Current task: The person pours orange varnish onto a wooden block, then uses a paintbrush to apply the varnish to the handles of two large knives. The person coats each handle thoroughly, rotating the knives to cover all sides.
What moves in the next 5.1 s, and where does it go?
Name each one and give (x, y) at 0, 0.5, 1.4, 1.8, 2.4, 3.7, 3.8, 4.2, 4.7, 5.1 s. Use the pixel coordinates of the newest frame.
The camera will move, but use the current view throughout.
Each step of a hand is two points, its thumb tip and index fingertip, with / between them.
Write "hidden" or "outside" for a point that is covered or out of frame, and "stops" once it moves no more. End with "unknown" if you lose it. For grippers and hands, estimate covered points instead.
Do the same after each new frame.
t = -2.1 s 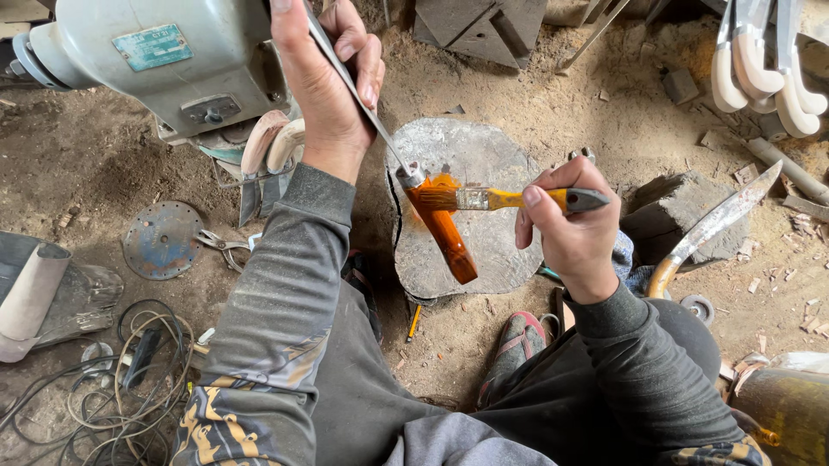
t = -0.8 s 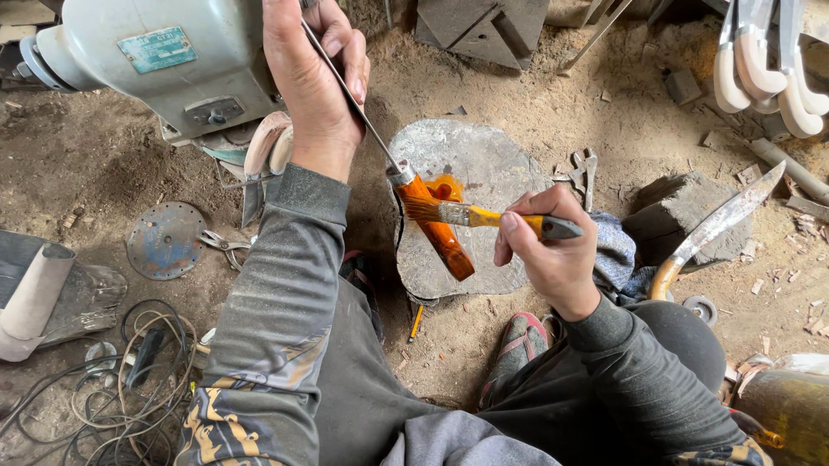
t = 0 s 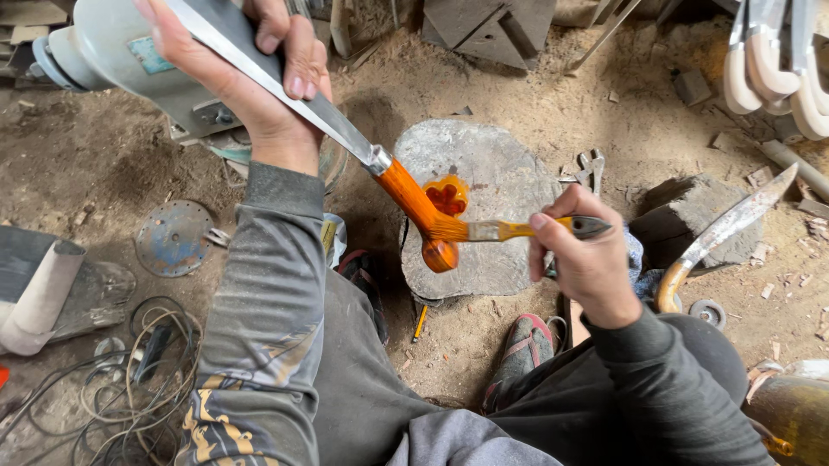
yellow-handled paintbrush: (516, 230) (563, 199) (558, 191) (566, 198) (560, 203) (563, 205) (564, 204) (570, 201) (574, 197) (587, 195)
large knife with orange varnished handle: (315, 110) (164, 128) (218, 162) (208, 146) (221, 171) (215, 159) (216, 158) (201, 160) (137, 178) (154, 197)
left hand: (142, 15)/(262, 45) (69, 146)/(107, 118) (213, 149)/(210, 133) (211, 138)/(213, 132) (242, 156)/(258, 167) (234, 171)/(228, 162) (236, 177)/(222, 167) (222, 157)/(219, 158) (164, 177)/(167, 174) (186, 194)/(184, 193)
right hand: (537, 218)/(552, 230) (586, 185)/(597, 206) (575, 178)/(583, 195) (584, 184)/(595, 209) (580, 192)/(590, 215) (578, 194)/(584, 211) (580, 193)/(586, 213) (590, 190)/(596, 211) (597, 192)/(604, 211) (610, 190)/(618, 209)

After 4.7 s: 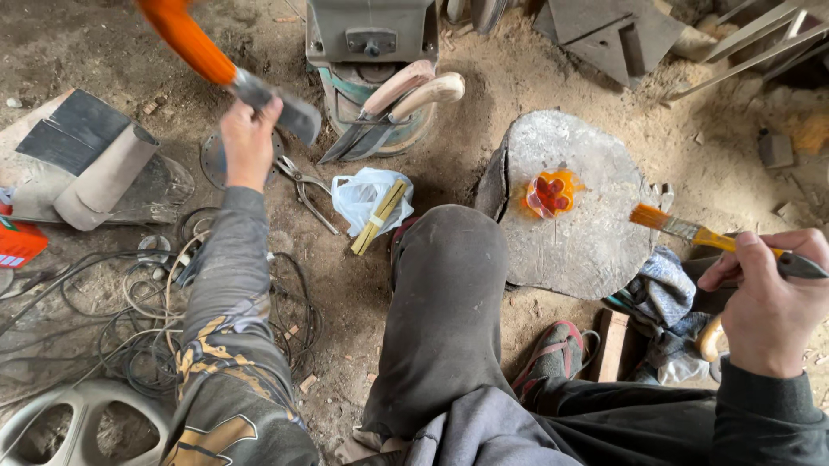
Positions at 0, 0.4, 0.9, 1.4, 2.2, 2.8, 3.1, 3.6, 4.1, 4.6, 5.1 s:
yellow-handled paintbrush: (719, 241) (737, 243) (645, 210) outside outside outside outside outside outside outside outside
large knife with orange varnished handle: (259, 96) (260, 118) (399, 108) (792, 102) (664, 140) (672, 145) (665, 147) (630, 138) stops
large knife with pinkish wood-grain handle: (355, 127) (355, 127) (355, 127) (355, 127) (355, 127) (355, 127) (355, 127) (355, 127) (355, 127) (349, 97) (269, 50)
left hand: (276, 102)/(277, 99) (288, 125)/(284, 124) (345, 118)/(345, 116) (645, 99)/(629, 83) (587, 152)/(584, 122) (581, 154)/(572, 131) (577, 155)/(571, 125) (466, 159)/(444, 163) (374, 131)/(358, 108) (386, 92)/(367, 78) outside
right hand: (748, 243)/(750, 262) (767, 244)/(771, 265) (676, 213)/(670, 212) outside outside outside outside outside outside outside outside

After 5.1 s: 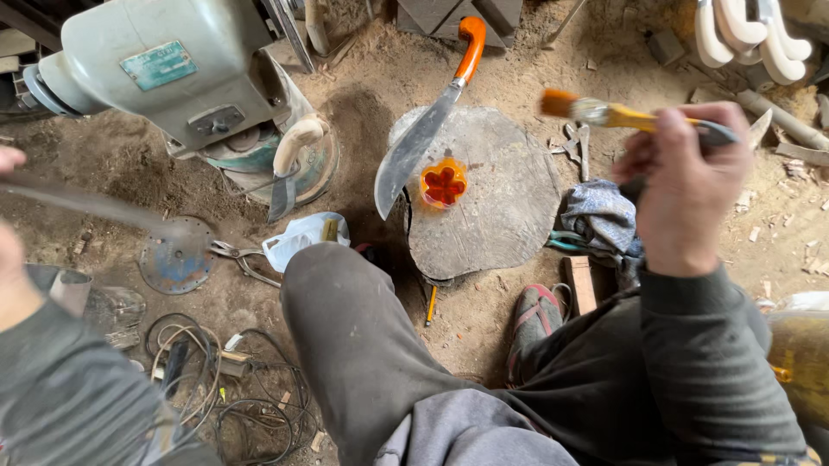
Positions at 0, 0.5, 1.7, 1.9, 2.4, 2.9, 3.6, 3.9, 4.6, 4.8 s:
yellow-handled paintbrush: (631, 119) (462, 156) (503, 159) (508, 158) (547, 139) (535, 151) (540, 161) (544, 150) (565, 139) (579, 137)
large knife with pinkish wood-grain handle: (58, 197) (346, 195) (342, 189) (341, 191) (333, 197) (359, 207) (361, 211) (355, 208) (350, 206) (345, 208)
left hand: outside/(33, 147) (369, 133)/(388, 144) (397, 174)/(372, 192) (400, 170)/(370, 196) (393, 177)/(359, 202) (427, 199)/(385, 220) (430, 202)/(393, 219) (426, 195)/(384, 219) (417, 198)/(372, 219) (411, 200)/(366, 222)
right hand: (662, 110)/(659, 128) (457, 145)/(469, 151) (521, 140)/(528, 149) (527, 139)/(534, 150) (577, 117)/(579, 131) (569, 128)/(573, 141) (573, 138)/(575, 153) (574, 125)/(577, 136) (593, 118)/(599, 131) (605, 116)/(609, 133)

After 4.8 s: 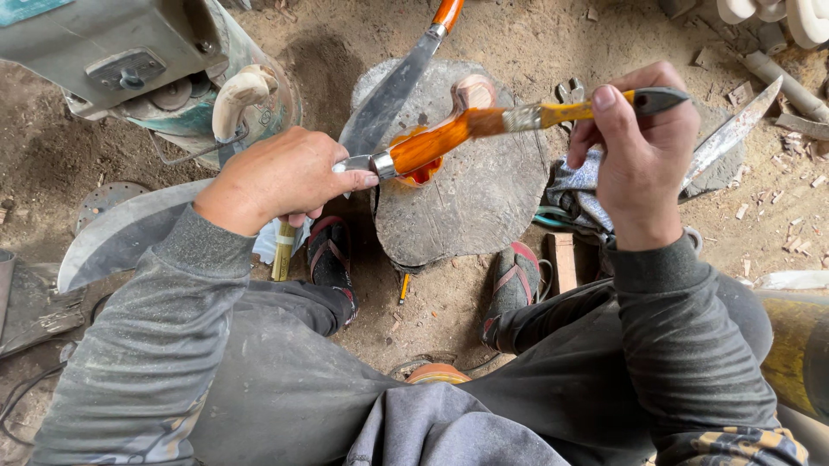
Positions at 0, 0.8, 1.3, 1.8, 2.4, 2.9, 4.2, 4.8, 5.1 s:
yellow-handled paintbrush: (566, 113) (511, 137) (482, 177) (518, 155) (512, 159) (523, 146) (482, 145) (514, 123) (499, 128)
large knife with pinkish wood-grain handle: (291, 188) (296, 187) (304, 186) (315, 194) (314, 197) (313, 198) (281, 186) (302, 188) (302, 188)
left hand: (372, 178)/(320, 203) (374, 179)/(338, 196) (374, 174)/(335, 199) (383, 174)/(351, 202) (387, 176)/(352, 205) (386, 177)/(350, 209) (327, 155)/(325, 169) (361, 171)/(353, 174) (367, 178)/(363, 157)
right hand: (597, 89)/(600, 109) (505, 163)/(526, 159) (510, 177)/(521, 180) (564, 147)/(563, 151) (546, 149)/(550, 152) (561, 136)/(566, 143) (492, 133)/(501, 141) (560, 103)/(556, 113) (536, 110)/(536, 119)

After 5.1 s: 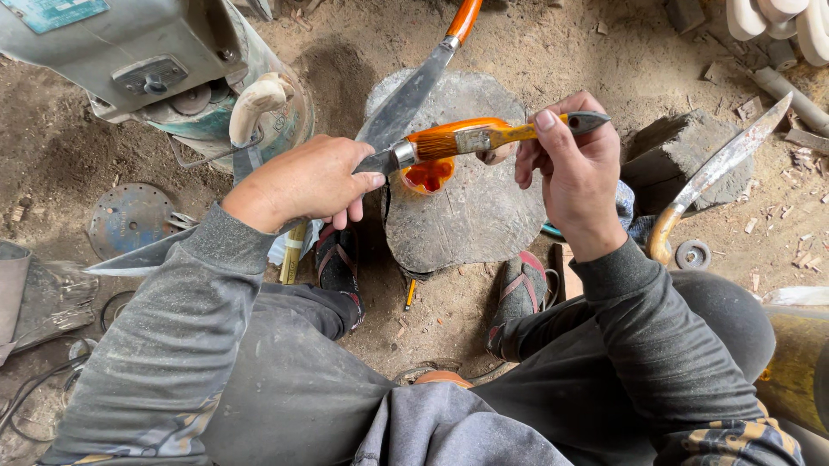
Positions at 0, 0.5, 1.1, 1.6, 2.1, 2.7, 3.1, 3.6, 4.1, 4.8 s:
yellow-handled paintbrush: (510, 135) (516, 136) (534, 134) (578, 128) (567, 124) (550, 122) (537, 133) (542, 132) (531, 145) (463, 156)
large knife with pinkish wood-grain handle: (315, 192) (317, 196) (308, 195) (287, 197) (270, 196) (274, 192) (275, 192) (295, 195) (294, 188) (295, 175)
left hand: (379, 182)/(375, 161) (385, 183)/(371, 194) (380, 182)/(367, 194) (358, 177)/(345, 192) (336, 170)/(328, 188) (336, 168)/(327, 181) (336, 168)/(315, 182) (362, 183)/(340, 195) (360, 167)/(328, 184) (325, 158)/(315, 159)
right hand: (548, 117)/(548, 126) (551, 116)/(554, 124) (569, 115)/(571, 123) (619, 107)/(621, 119) (609, 107)/(609, 121) (585, 111)/(585, 122) (572, 120)/(574, 130) (561, 135)/(567, 138) (535, 158)/(551, 157) (465, 151)/(474, 156)

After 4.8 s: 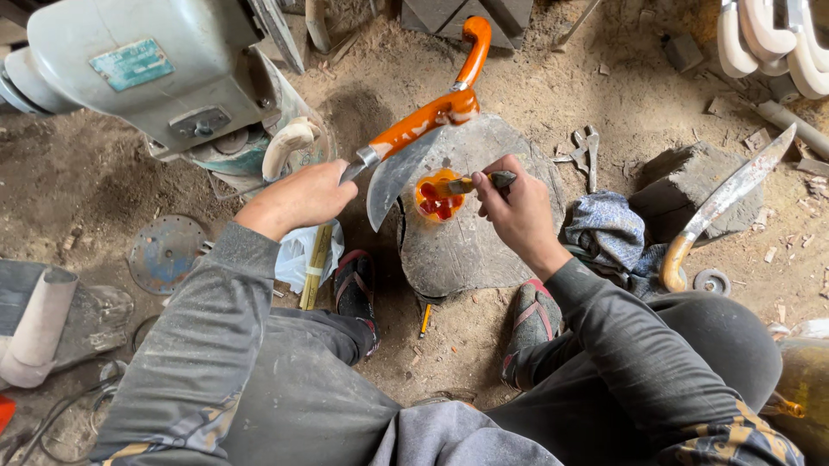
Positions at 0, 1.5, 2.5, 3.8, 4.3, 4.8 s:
yellow-handled paintbrush: (473, 184) (502, 166) (517, 170) (524, 172) (529, 165) (532, 159)
large knife with pinkish wood-grain handle: (317, 201) (337, 220) (334, 223) (335, 225) (336, 223) (343, 224)
left hand: (346, 186)/(336, 186) (382, 204)/(380, 207) (378, 208)/(376, 211) (373, 214)/(374, 216) (389, 204)/(382, 198) (399, 204)/(395, 194)
right hand: (475, 179)/(484, 184) (531, 153)/(532, 161) (538, 157)/(541, 167) (542, 165)/(548, 172) (552, 154)/(559, 164) (559, 142)/(561, 153)

